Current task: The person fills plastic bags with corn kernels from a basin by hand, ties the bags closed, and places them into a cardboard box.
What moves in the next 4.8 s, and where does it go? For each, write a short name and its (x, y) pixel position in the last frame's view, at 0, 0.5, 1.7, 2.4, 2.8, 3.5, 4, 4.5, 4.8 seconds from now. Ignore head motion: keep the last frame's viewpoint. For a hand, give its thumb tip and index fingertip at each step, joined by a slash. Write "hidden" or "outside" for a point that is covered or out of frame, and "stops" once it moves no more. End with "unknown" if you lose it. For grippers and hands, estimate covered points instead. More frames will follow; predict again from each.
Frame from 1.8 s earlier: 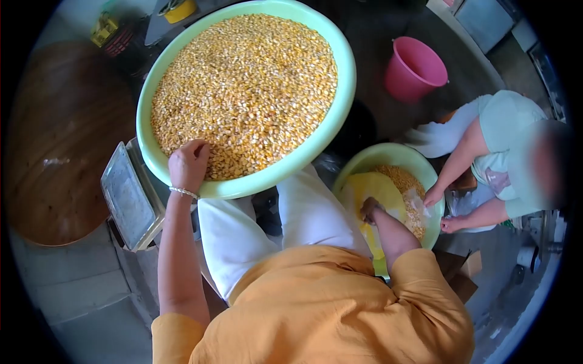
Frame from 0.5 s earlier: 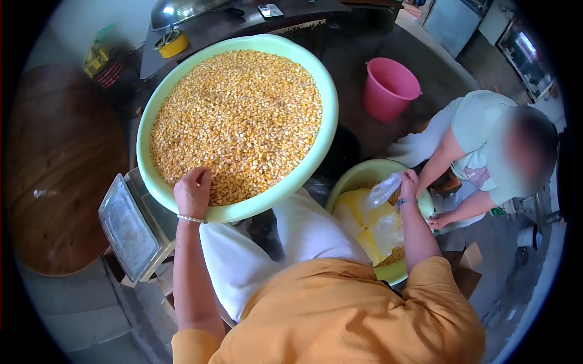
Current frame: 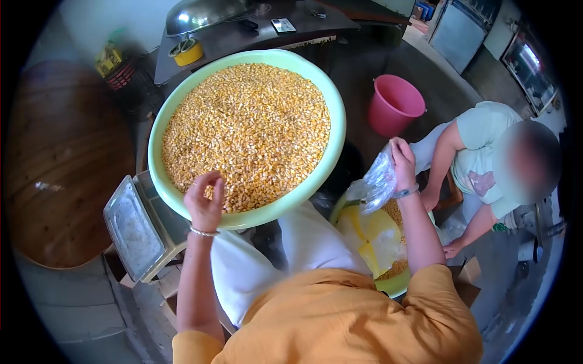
clear plastic bag: (376, 182) (270, 169) (238, 184) (231, 176) (227, 169) (225, 176) (225, 167) stops
left hand: (220, 181)/(218, 174) (249, 174)/(253, 178) (225, 184)/(209, 156) (226, 175)/(224, 178) (187, 160)/(196, 163) (201, 160)/(196, 163) (207, 172)/(202, 161) (237, 185)/(216, 163) (226, 186)/(216, 167)
right hand: (392, 141)/(389, 140) (279, 117)/(282, 112) (237, 168)/(242, 168) (239, 174)/(233, 170) (261, 185)/(257, 189) (246, 170)/(233, 150) (245, 173)/(230, 146) (239, 164)/(229, 152) (240, 180)/(227, 160)

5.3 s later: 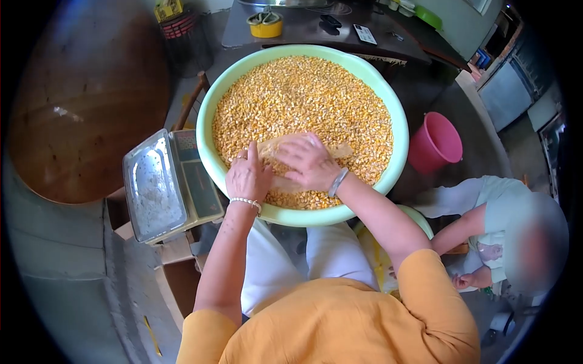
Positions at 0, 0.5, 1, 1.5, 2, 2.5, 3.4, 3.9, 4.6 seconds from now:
left hand: (268, 169)/(252, 146) (261, 165)/(251, 151) (259, 159)/(254, 161) (260, 159)/(255, 164) (261, 159)/(254, 165) (261, 159)/(255, 164) (269, 164)/(258, 158) (269, 166)/(259, 161) (264, 162)/(258, 165)
right hand: (288, 172)/(282, 156) (330, 113)/(334, 102) (320, 121)/(328, 123) (306, 113)/(303, 120) (283, 167)/(291, 177) (296, 195)/(294, 193) (318, 126)/(326, 123) (330, 108)/(333, 118) (286, 148)/(287, 154)

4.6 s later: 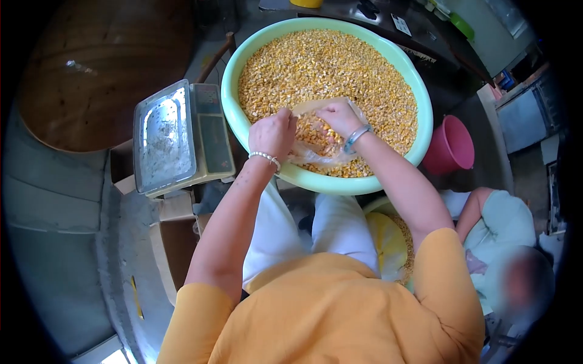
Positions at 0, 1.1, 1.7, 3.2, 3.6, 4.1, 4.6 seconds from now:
clear plastic bag: (321, 135) (330, 131) (330, 132) (332, 133) (329, 130) (348, 132) (338, 129)
left hand: (293, 119)/(285, 122) (298, 120)/(291, 119) (301, 124)/(291, 113) (288, 123)/(290, 113) (299, 123)/(292, 105) (331, 140)/(335, 120) (374, 175)/(376, 154)
right hand: (316, 110)/(315, 118) (367, 111)/(372, 111) (373, 98)/(376, 107) (371, 117)/(365, 118) (370, 137)/(352, 140) (391, 103)/(385, 101) (378, 118)/(381, 121)

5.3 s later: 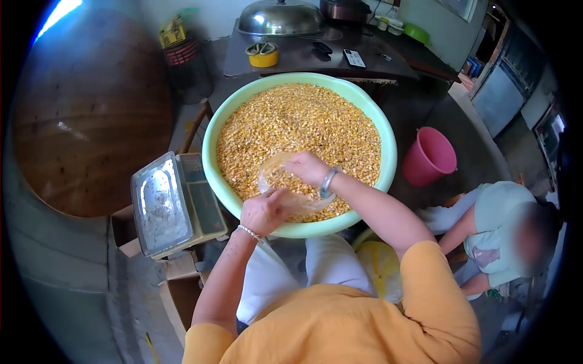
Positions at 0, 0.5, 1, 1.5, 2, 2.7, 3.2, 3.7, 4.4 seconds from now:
clear plastic bag: (291, 185) (296, 181) (304, 182) (303, 181) (296, 186) (295, 182) (302, 182) stops
left hand: (288, 209)/(286, 192) (289, 211)/(283, 208) (296, 215)/(295, 206) (296, 214)/(293, 207) (291, 215)/(287, 210) (271, 204)/(277, 201) (283, 204)/(281, 200) (279, 190)/(257, 171) (278, 194)/(263, 176)
right hand: (286, 164)/(290, 169) (312, 183)/(308, 185) (340, 151)/(342, 146) (333, 151)/(339, 155) (281, 169)/(289, 173) (305, 182)/(297, 182) (333, 137)/(331, 136) (330, 155)/(336, 157) (331, 146)/(336, 150)

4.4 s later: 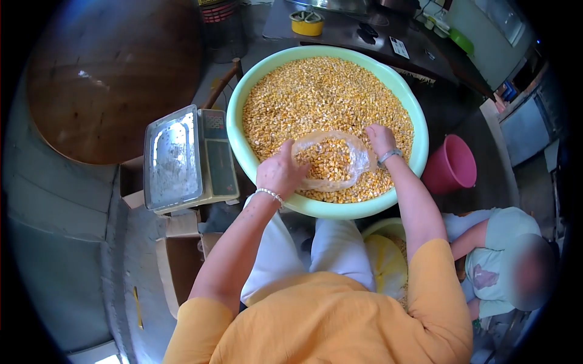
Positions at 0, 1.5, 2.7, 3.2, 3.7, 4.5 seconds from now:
right hand: (365, 128)/(368, 133) (354, 136)/(359, 137) (320, 137)/(328, 145) (348, 139)/(343, 140) (355, 142)/(357, 139) (360, 128)/(365, 137)

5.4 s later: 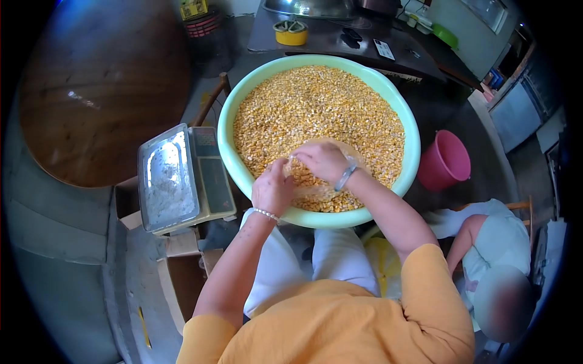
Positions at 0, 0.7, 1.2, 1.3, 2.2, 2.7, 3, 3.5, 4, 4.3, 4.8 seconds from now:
right hand: (301, 153)/(299, 153) (352, 146)/(355, 140) (360, 130)/(361, 138) (363, 128)/(362, 138) (362, 113)/(363, 127) (298, 155)/(293, 156) (362, 127)/(361, 124) (344, 144)/(348, 142) (346, 133)/(352, 141) (355, 124)/(357, 133) (300, 154)/(305, 155)

